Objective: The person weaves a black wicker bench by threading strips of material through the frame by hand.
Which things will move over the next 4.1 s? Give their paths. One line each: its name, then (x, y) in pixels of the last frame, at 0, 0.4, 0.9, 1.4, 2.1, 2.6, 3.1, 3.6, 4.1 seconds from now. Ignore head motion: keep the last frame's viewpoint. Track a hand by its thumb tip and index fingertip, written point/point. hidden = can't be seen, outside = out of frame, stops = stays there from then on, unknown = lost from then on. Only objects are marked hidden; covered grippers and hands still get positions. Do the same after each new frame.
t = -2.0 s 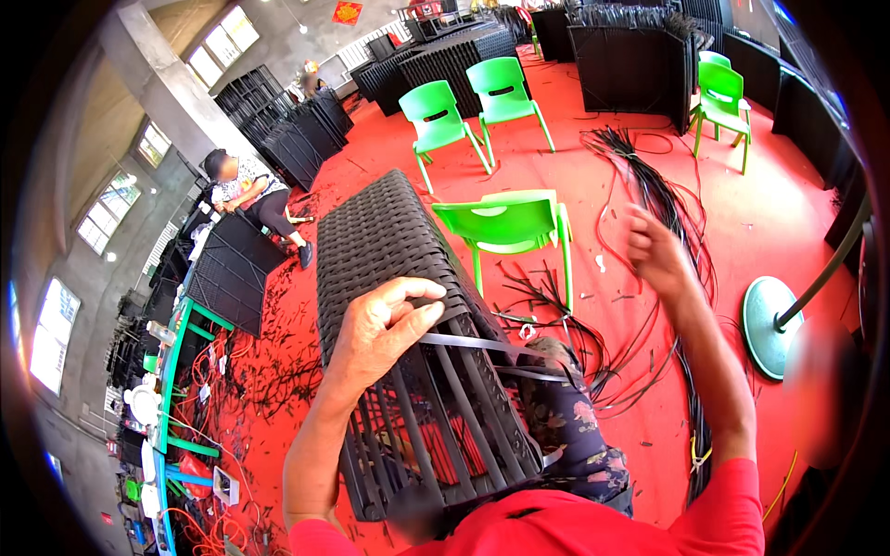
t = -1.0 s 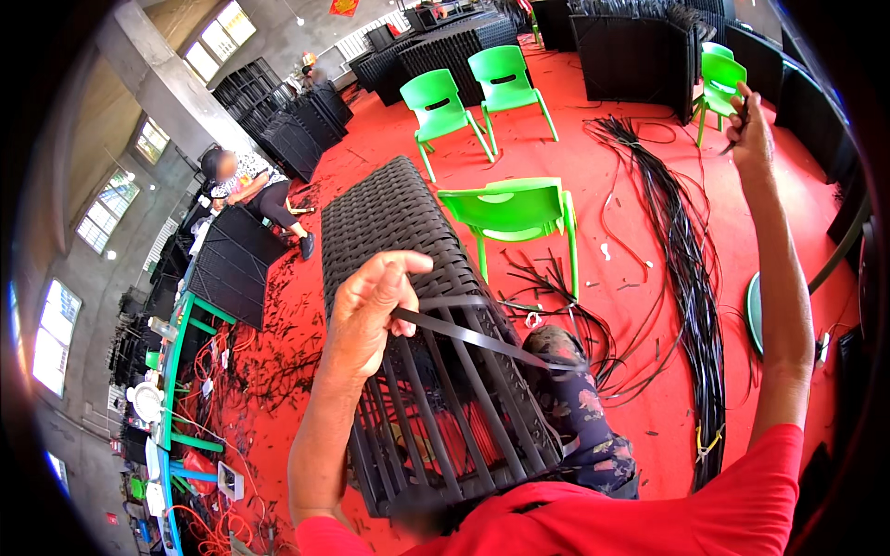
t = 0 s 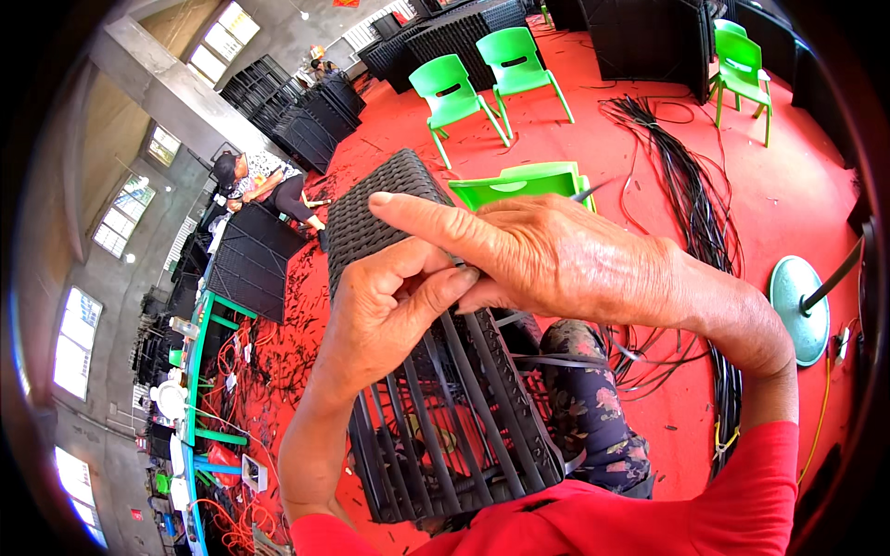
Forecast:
black wicker bench: (434, 331) (434, 331) (433, 319) (432, 329) (422, 338) (423, 346) (414, 350) (425, 339) (409, 351)
black wicker strip: (466, 264) (463, 290) (496, 309) (496, 296) (487, 304) (467, 306) (411, 328) (445, 315) (397, 326)
left hand: (476, 281)/(466, 273) (442, 290)/(431, 305) (461, 340)/(453, 314) (460, 343)/(450, 312) (458, 323)/(450, 317) (445, 323)/(435, 317) (388, 335)/(386, 338) (442, 353)/(436, 326) (360, 324)/(371, 321)
right hand: (478, 286)/(393, 193) (498, 300)/(497, 276) (531, 296)/(550, 308) (527, 281)/(550, 283) (512, 296)/(516, 308) (492, 288)/(493, 291) (428, 317)/(442, 310) (469, 290)/(482, 280) (427, 314)/(430, 304)

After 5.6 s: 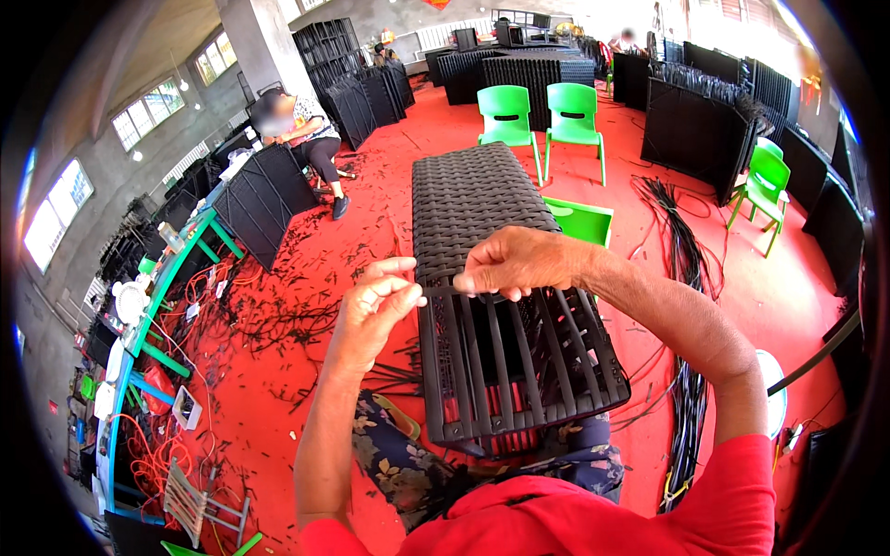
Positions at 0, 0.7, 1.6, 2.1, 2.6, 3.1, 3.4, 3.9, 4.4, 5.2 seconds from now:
black wicker bench: (494, 289) (495, 289) (500, 285) (471, 283) (431, 293) (428, 293) (432, 290) (436, 295) (429, 300) (426, 317)
black wicker strip: (439, 291) (452, 283) (424, 285) (441, 307) (392, 300) (417, 285) (431, 291) (433, 301) (445, 311) (374, 318)
left hand: (414, 292)/(420, 293) (439, 307)/(448, 289) (390, 271)/(397, 280) (407, 305)/(415, 314) (376, 300)/(384, 306) (438, 318)/(429, 302) (441, 322)/(432, 308) (444, 317)/(434, 306) (426, 322)/(430, 330) (407, 313)/(432, 319)
right hand: (458, 284)/(487, 298) (468, 278)/(493, 285) (472, 266)/(479, 268) (466, 253)/(472, 255) (397, 292)/(404, 290) (418, 274)/(417, 268) (436, 275)/(432, 270) (431, 295)/(437, 288) (427, 280)/(418, 271) (374, 313)/(384, 312)

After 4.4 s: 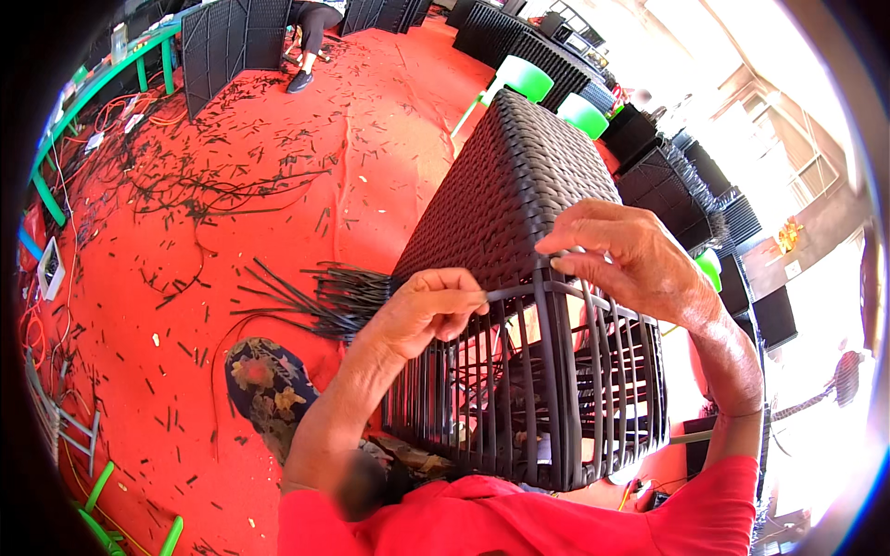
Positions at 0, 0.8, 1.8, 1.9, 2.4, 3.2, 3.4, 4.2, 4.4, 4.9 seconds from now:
black wicker bench: (521, 278) (457, 320) (474, 316) (470, 317) (472, 317) (471, 311) (458, 316) (465, 318) (465, 321) (459, 323)
black wicker strip: (509, 292) (403, 258) (496, 322) (494, 320) (457, 332) (475, 330) (475, 329) (463, 332) (465, 337) (427, 312)
left hand: (475, 294)/(473, 305) (441, 267)/(473, 290) (498, 325)/(517, 322) (498, 326)/(518, 321) (447, 335)/(443, 344) (477, 342)/(495, 328) (471, 334)/(466, 341) (453, 345)/(471, 338) (462, 344)/(474, 346) (431, 361)/(420, 361)
right hand: (567, 265)/(556, 246) (450, 266)/(456, 268) (515, 294)/(528, 294) (512, 302)/(517, 300) (475, 313)/(469, 300) (492, 321)/(498, 314) (475, 309)/(468, 305) (478, 316)/(485, 316) (471, 321)/(479, 320) (463, 310)/(466, 309)

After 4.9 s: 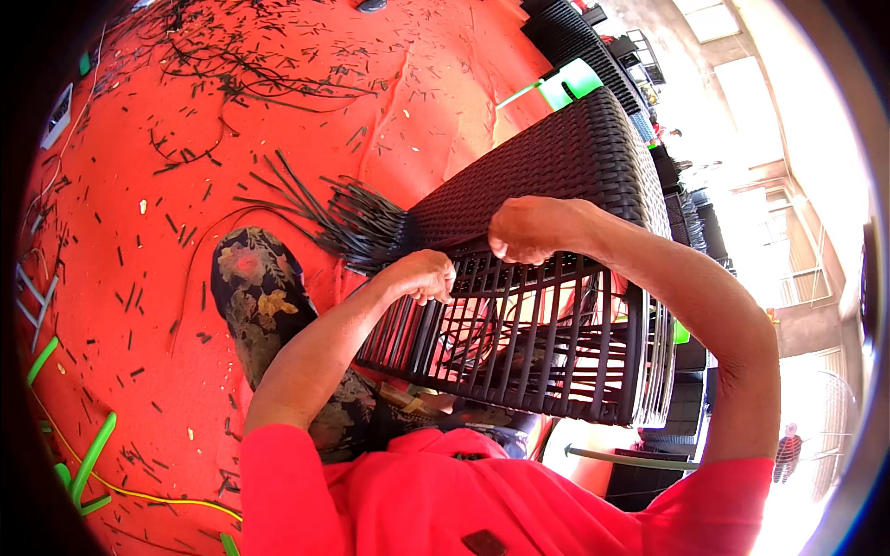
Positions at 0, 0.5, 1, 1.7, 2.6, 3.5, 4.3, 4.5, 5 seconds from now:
black wicker bench: (542, 261) (537, 264) (537, 260) (520, 258) (514, 258) (538, 259) (564, 270) (576, 271) (608, 274)
black wicker strip: (470, 250) (480, 290) (477, 287) (453, 276) (451, 285) (439, 269) (376, 262) (477, 265) (615, 260)
left hand: (450, 301)/(439, 298) (465, 284)/(468, 295) (476, 290)/(471, 297) (458, 267)/(452, 274) (458, 283)/(459, 291) (418, 262)/(413, 268) (272, 203)/(269, 195) (410, 273)/(409, 267) (415, 296)/(411, 290)
right hand: (516, 258)/(514, 258) (497, 283)/(505, 282) (494, 282)/(496, 283) (476, 284)/(467, 273) (479, 288)/(484, 283) (628, 219)/(625, 169) (663, 341)/(658, 289) unknown

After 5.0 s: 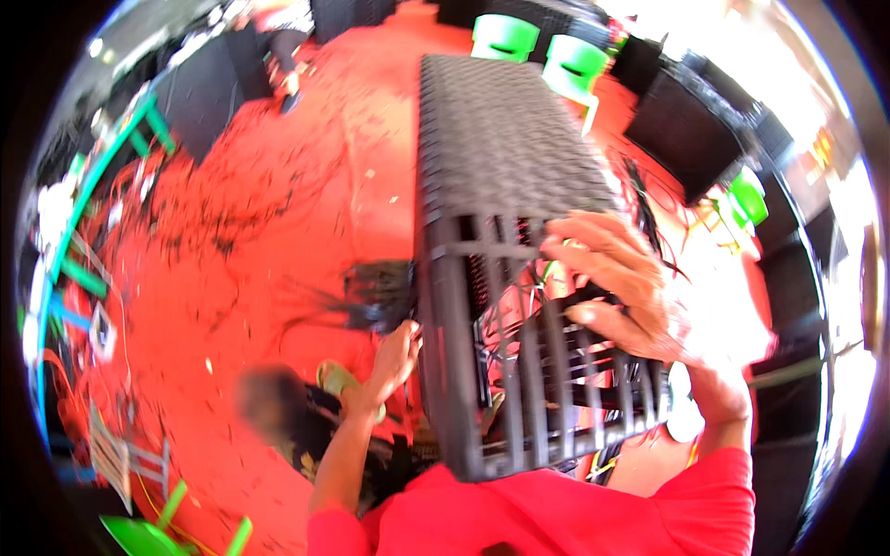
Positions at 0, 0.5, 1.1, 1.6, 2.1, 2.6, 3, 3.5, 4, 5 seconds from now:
black wicker bench: (528, 250) (420, 249) (384, 256) (558, 242) (604, 244) (636, 260) (631, 263) (622, 261) (639, 259) (544, 247)
black wicker strip: (480, 250) (642, 286) (613, 262) (607, 282) (595, 252) (593, 214) (578, 208) (565, 191) (570, 193) (571, 205)
left hand: (419, 341)/(415, 337) (296, 372)/(294, 369) (227, 357)/(225, 355) (411, 221)/(417, 209) (604, 276)/(604, 249) (670, 208)/(647, 218) (662, 210)/(650, 200) (631, 186)/(621, 183) (659, 191)/(639, 207) (620, 191)/(598, 197)
right hand: (575, 311)/(562, 247) (638, 322)/(637, 276) (625, 254)/(629, 242) (641, 292)/(623, 290) (646, 249)/(629, 246) (648, 224)/(626, 209) (624, 249)/(602, 247) (638, 225)/(618, 231) (649, 216)/(627, 226) (594, 211)/(584, 240)

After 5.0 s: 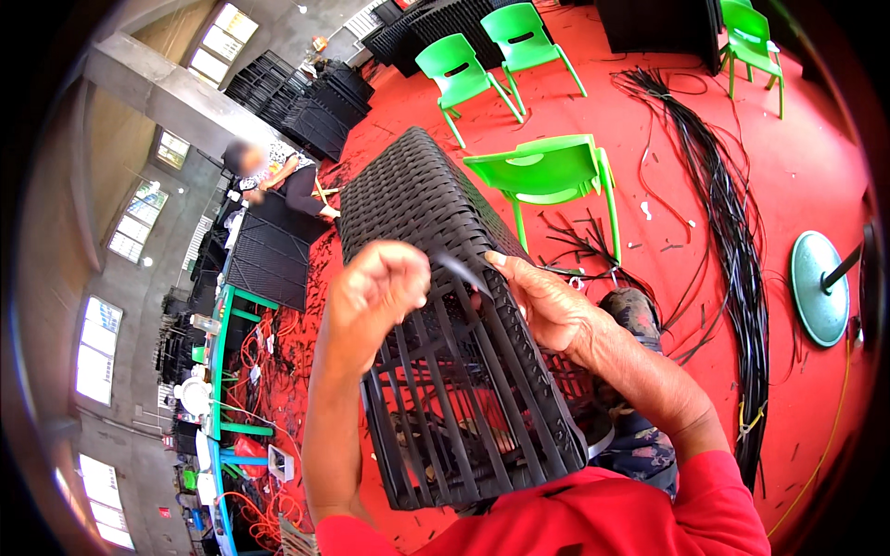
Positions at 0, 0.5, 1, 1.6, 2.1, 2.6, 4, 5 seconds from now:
black wicker strip: (456, 268) (402, 314) (418, 294) (399, 293) (448, 292) (457, 296) (441, 294) (461, 380)
left hand: (417, 272)/(423, 279) (387, 338)/(375, 341) (393, 334)/(400, 296) (342, 300)/(334, 312) (432, 312)/(429, 291) (444, 276)/(438, 288) (423, 287)/(415, 303) (427, 377)/(429, 375)
right hand: (492, 248)/(492, 283) (498, 248)/(481, 259) (500, 252)/(480, 261) (504, 253)/(480, 267) (501, 255)/(479, 261) (496, 256)/(484, 275) (544, 234)/(537, 234) (469, 281)/(479, 271)

